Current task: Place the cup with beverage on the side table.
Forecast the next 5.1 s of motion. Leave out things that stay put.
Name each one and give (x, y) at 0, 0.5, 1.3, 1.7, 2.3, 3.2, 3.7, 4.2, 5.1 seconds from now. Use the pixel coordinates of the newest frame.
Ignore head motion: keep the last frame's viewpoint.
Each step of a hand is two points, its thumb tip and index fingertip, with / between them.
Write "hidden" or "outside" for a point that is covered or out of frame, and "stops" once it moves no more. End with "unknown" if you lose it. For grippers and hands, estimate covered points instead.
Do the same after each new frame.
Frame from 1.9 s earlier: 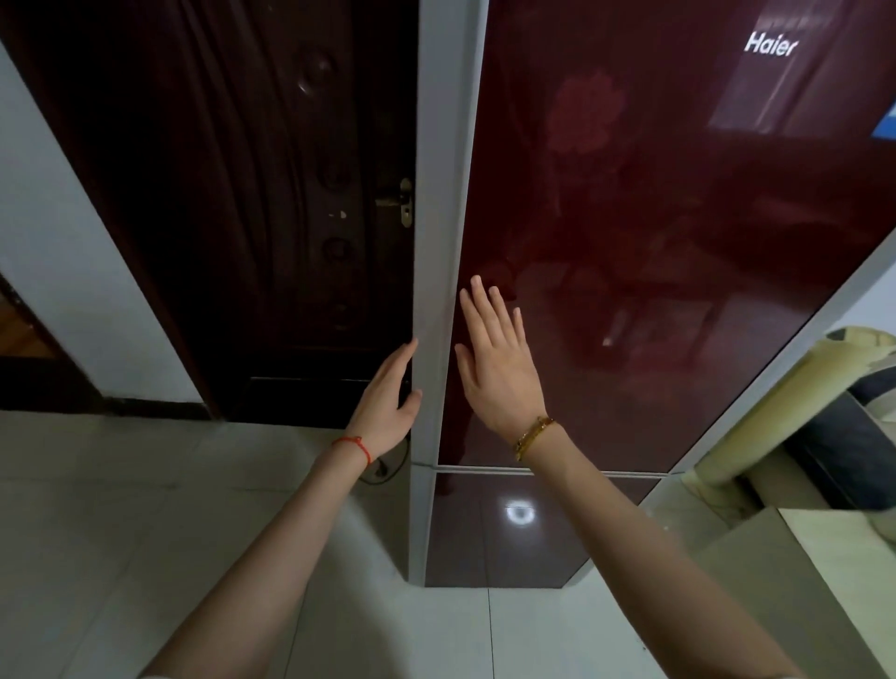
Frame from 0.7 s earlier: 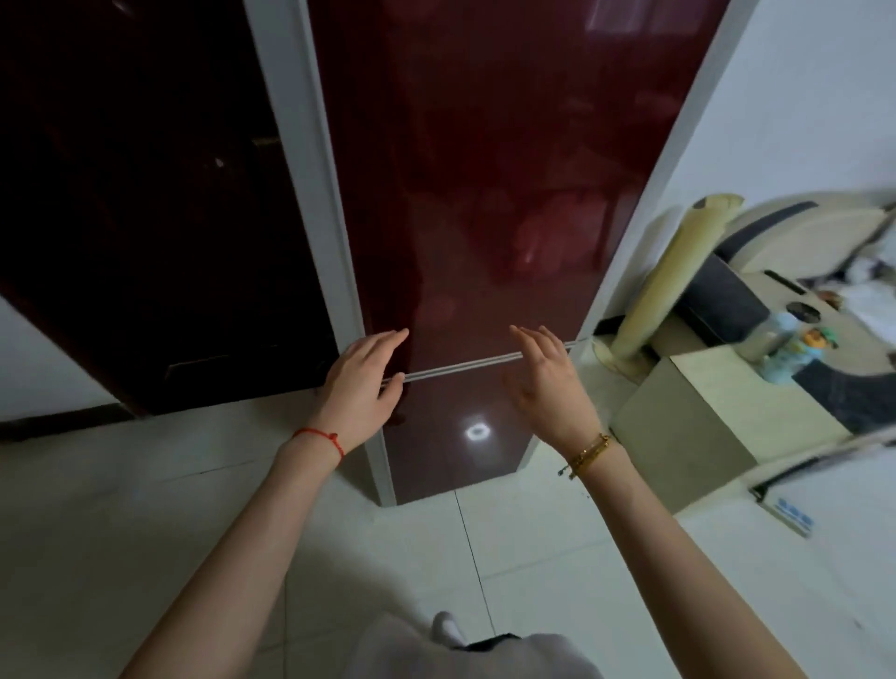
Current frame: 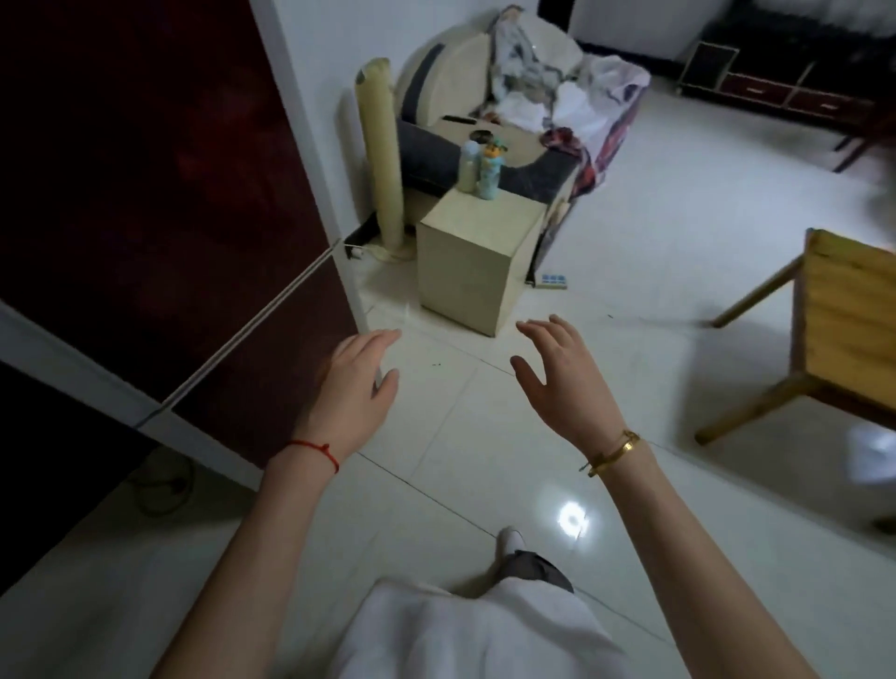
left hand: (393, 367)/(396, 327) (673, 406)/(686, 372) outside outside outside outside outside outside outside
right hand: (515, 359)/(521, 327) (814, 456)/(826, 423) outside outside outside outside outside outside outside

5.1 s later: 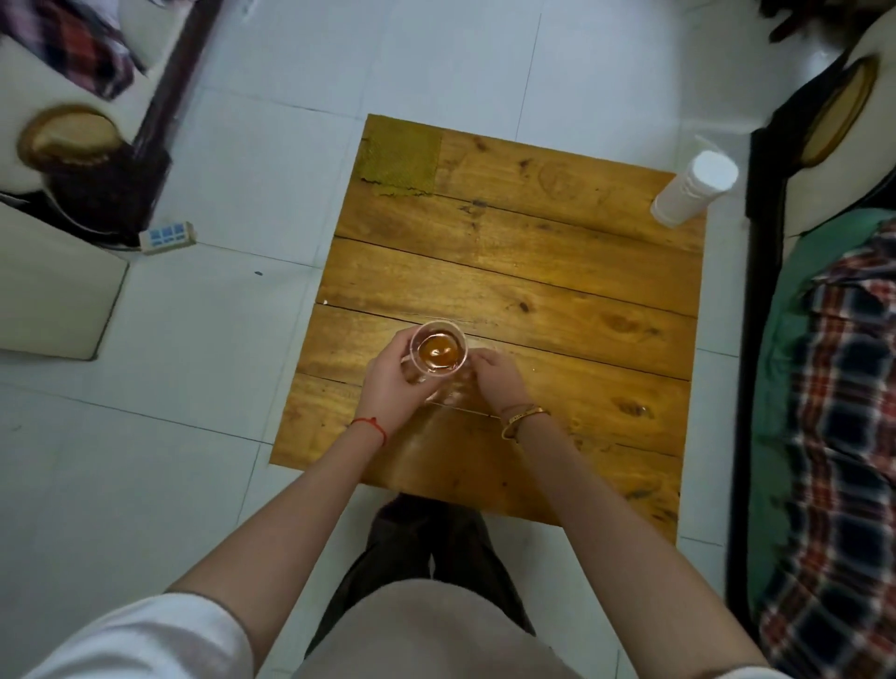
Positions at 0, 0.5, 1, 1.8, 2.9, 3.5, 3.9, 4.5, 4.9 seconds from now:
small clear cup of amber beverage: (438, 350) (376, 416) (201, 492) outside outside outside outside outside outside
left hand: (454, 376)/(434, 331) (396, 463)/(358, 397) (226, 548)/(166, 480) outside outside outside outside outside outside
right hand: (471, 356)/(452, 360) (430, 421)/(409, 421) (272, 484)/(263, 491) outside outside outside outside outside outside

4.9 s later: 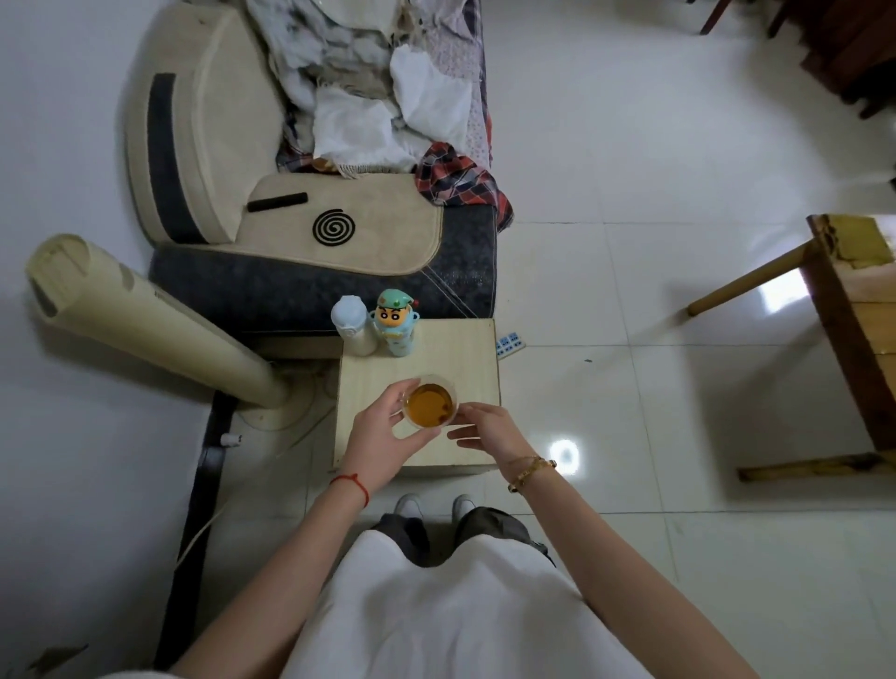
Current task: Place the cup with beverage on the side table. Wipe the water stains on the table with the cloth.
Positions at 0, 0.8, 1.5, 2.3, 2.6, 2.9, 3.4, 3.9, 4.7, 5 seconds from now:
small clear cup of amber beverage: (430, 403) (413, 371) (418, 389) (416, 397) (416, 397) (416, 397) (416, 397) hidden hidden hidden
left hand: (441, 429)/(422, 380) (422, 394)/(412, 361) (428, 404)/(416, 381) (389, 415)/(384, 381) (380, 398)/(381, 357) (379, 393)/(383, 345) (460, 371)/(479, 326) (709, 456)/(738, 422) outside outside
right hand: (464, 406)/(446, 412) (436, 385)/(425, 386) (436, 403)/(429, 403) (450, 406)/(459, 394) (458, 389)/(470, 367) (461, 395)/(476, 369) (565, 418)/(592, 391) (842, 586)/(870, 565) outside outside

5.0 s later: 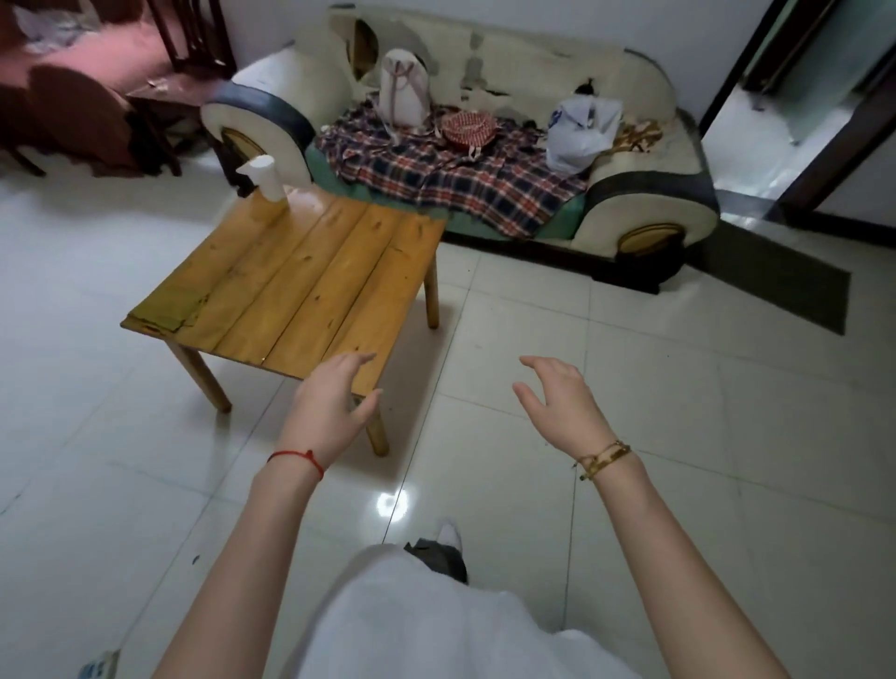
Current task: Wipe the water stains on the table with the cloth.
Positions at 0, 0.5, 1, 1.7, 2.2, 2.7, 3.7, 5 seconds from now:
left hand: (380, 388)/(372, 350) (396, 256)/(385, 233) (412, 193)/(390, 179) (392, 197)/(365, 192) (329, 196)/(305, 191) (284, 216)/(269, 216) (167, 306)/(161, 314) (185, 311)/(178, 325)
right hand: (518, 382)/(524, 359) (494, 244)/(494, 232) (472, 165)/(462, 158) (424, 160)/(408, 158) (363, 146)/(350, 146) (323, 164)/(318, 172) (196, 269)/(201, 275) (189, 291)/(195, 288)

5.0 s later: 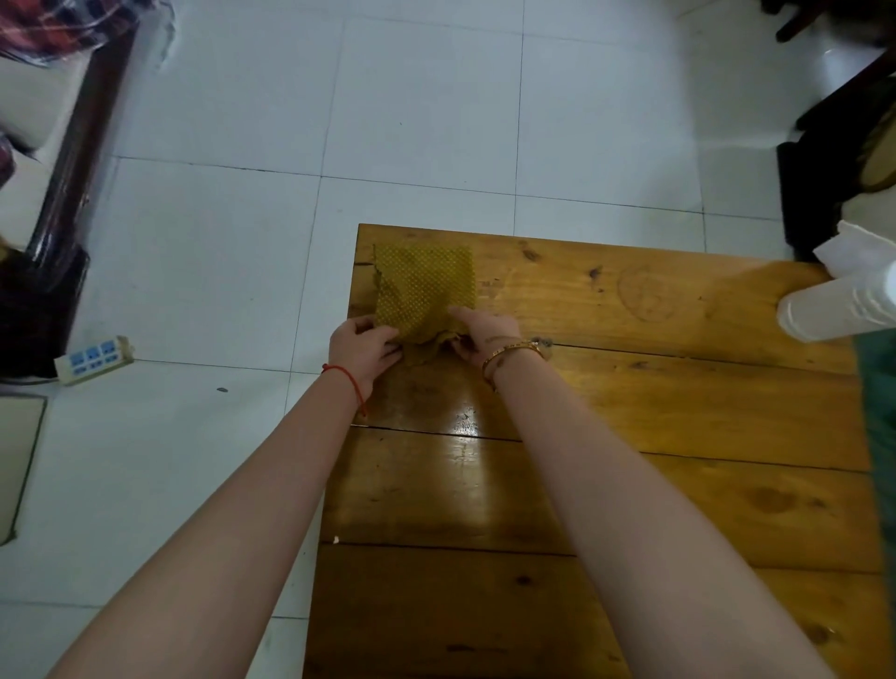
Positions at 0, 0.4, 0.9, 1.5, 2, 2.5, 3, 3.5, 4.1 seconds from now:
olive-green cleaning cloth: (423, 290) (440, 311) (537, 402) (832, 650) outside outside outside (710, 617) (651, 593)
left hand: (398, 332)/(383, 319) (409, 344)/(409, 330) (475, 443)/(471, 403) outside/(562, 627) outside outside/(553, 650) (547, 655)/(538, 607) stops
right hand: (447, 312)/(459, 320) (456, 319)/(458, 321) (568, 411)/(550, 398) outside/(856, 641) outside outside outside/(701, 646) (679, 603)/(709, 565) (617, 605)/(634, 557)

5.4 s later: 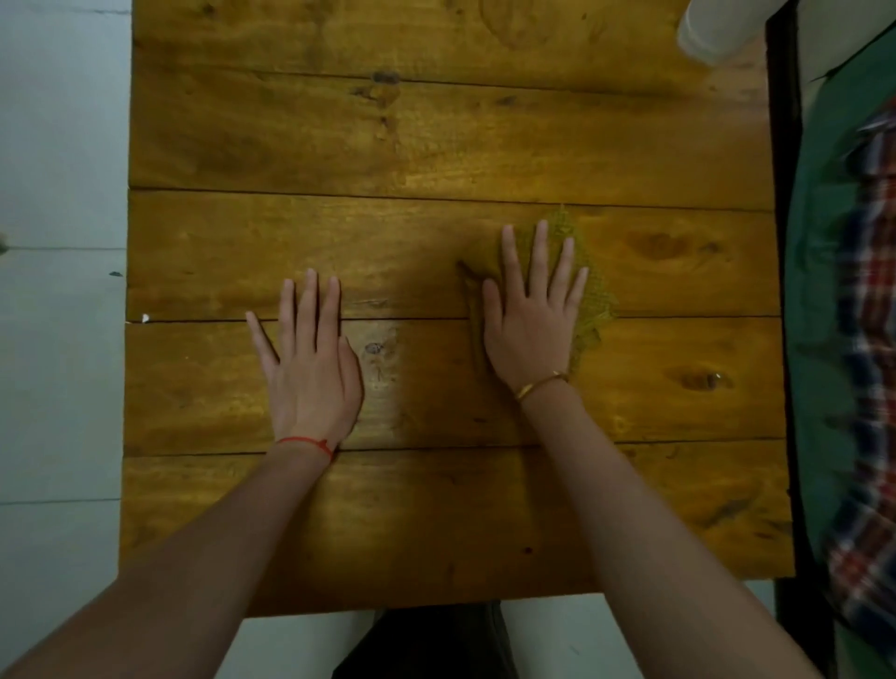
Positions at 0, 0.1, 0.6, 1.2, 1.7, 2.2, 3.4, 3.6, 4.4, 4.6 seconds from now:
olive-green cleaning cloth: (539, 291) (504, 277) (473, 238) (449, 307) (485, 345) (551, 404) (443, 374) (527, 304) (437, 316) (540, 319)
left hand: (340, 337)/(325, 281) (340, 337)/(326, 281) (338, 338)/(326, 281) (339, 338)/(327, 282) (339, 393)/(324, 336) (341, 448)/(325, 393) (344, 459)/(328, 401) stops
right hand: (495, 282)/(519, 235) (454, 270)/(479, 221) (425, 237)/(445, 186) (404, 317)/(415, 263) (440, 346)/(460, 294) (506, 389)/(537, 343) (402, 401)/(401, 344) (487, 291)/(516, 246) (401, 334)/(403, 280) (497, 306)/(528, 263)

